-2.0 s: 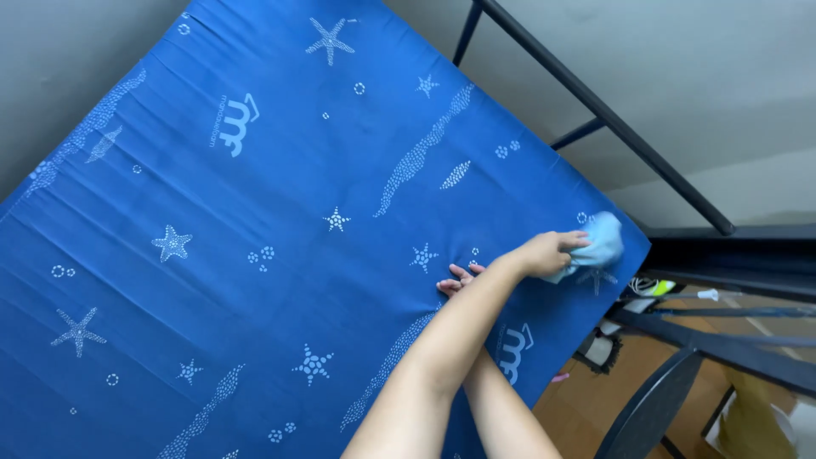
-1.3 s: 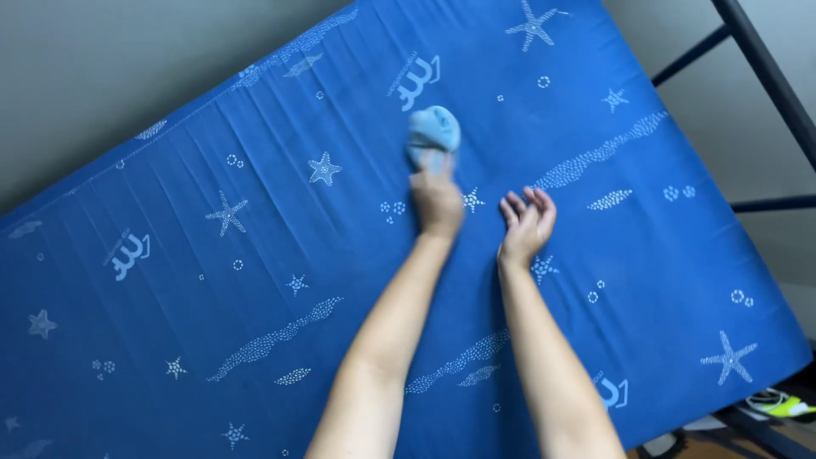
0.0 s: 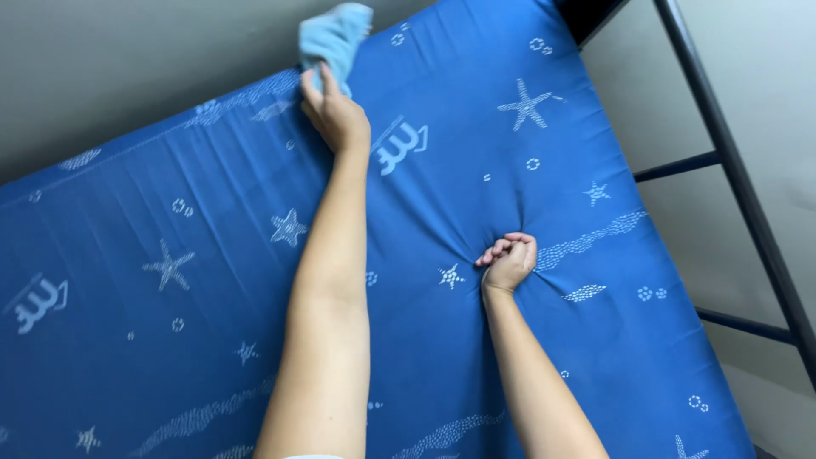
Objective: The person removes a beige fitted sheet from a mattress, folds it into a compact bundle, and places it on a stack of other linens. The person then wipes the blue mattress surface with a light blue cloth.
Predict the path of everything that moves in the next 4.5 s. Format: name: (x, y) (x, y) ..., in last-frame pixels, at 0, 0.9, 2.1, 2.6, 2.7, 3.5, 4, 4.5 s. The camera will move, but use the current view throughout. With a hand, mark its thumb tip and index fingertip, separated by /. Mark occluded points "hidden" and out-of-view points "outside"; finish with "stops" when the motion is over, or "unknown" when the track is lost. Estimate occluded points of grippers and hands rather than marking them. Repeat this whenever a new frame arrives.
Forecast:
light blue cloth: (333, 42) (321, 270) (174, 398) (162, 410) (180, 397) (478, 428) (562, 422) (636, 421)
left hand: (346, 91)/(335, 55) (321, 331)/(336, 313) (167, 447)/(178, 421) (179, 425)/(134, 411) (192, 420)/(158, 403) (471, 456)/(481, 426) (574, 453)/(566, 420) (616, 445)/(650, 429)
right hand: (519, 239)/(511, 235) (407, 316)/(404, 298) (295, 391)/(296, 372) (350, 389)/(349, 372) (363, 391)/(361, 374) outside outside outside

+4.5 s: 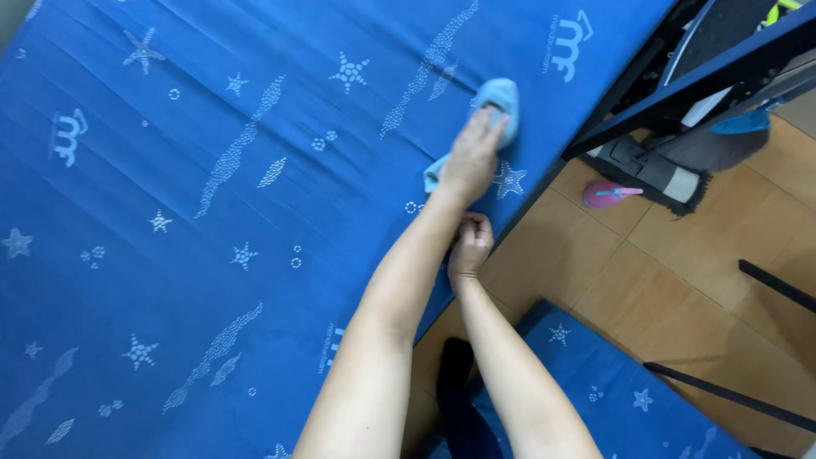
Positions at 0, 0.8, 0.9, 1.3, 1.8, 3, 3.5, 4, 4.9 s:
light blue cloth: (491, 117) (374, 314) (341, 314) (338, 363) (308, 386) outside outside outside (24, 192)
left hand: (489, 152)/(504, 116) (340, 325)/(353, 308) (301, 315)/(309, 293) (306, 382)/(326, 364) (266, 404)/(289, 390) outside outside outside (30, 225)/(28, 198)
right hand: (467, 220)/(464, 215) (411, 324)/(414, 309) (385, 342)/(388, 324) (355, 381)/(358, 366) (319, 401)/(311, 394) (157, 423)/(149, 418) (51, 319)/(49, 312) (47, 276)/(41, 282) (54, 272)/(41, 273)

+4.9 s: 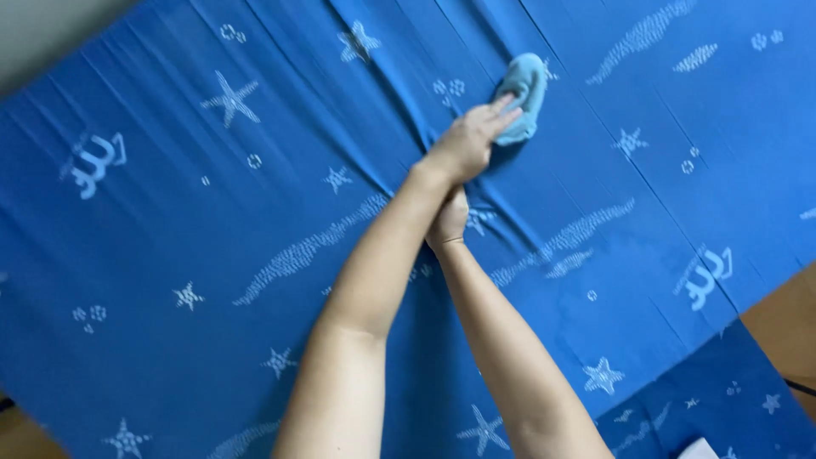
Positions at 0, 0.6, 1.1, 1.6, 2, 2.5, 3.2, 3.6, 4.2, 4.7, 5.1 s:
light blue cloth: (522, 98) (607, 272) (456, 369) (410, 439) outside outside (218, 451) (270, 353) (154, 214) (3, 151) (3, 236)
left hand: (485, 131)/(519, 106) (562, 288)/(597, 277) (432, 397)/(447, 389) outside outside outside outside/(209, 455) (267, 380)/(262, 361) (172, 254)/(178, 230) (67, 159)/(42, 133) (84, 276)/(51, 249)
right hand: (456, 184)/(436, 178) (543, 337)/(527, 324) (546, 407)/(532, 377) (526, 436)/(525, 419) outside outside (396, 434)/(378, 419) (345, 364)/(325, 350) (291, 235)/(269, 239) (302, 236)/(291, 250) (320, 221)/(310, 232)

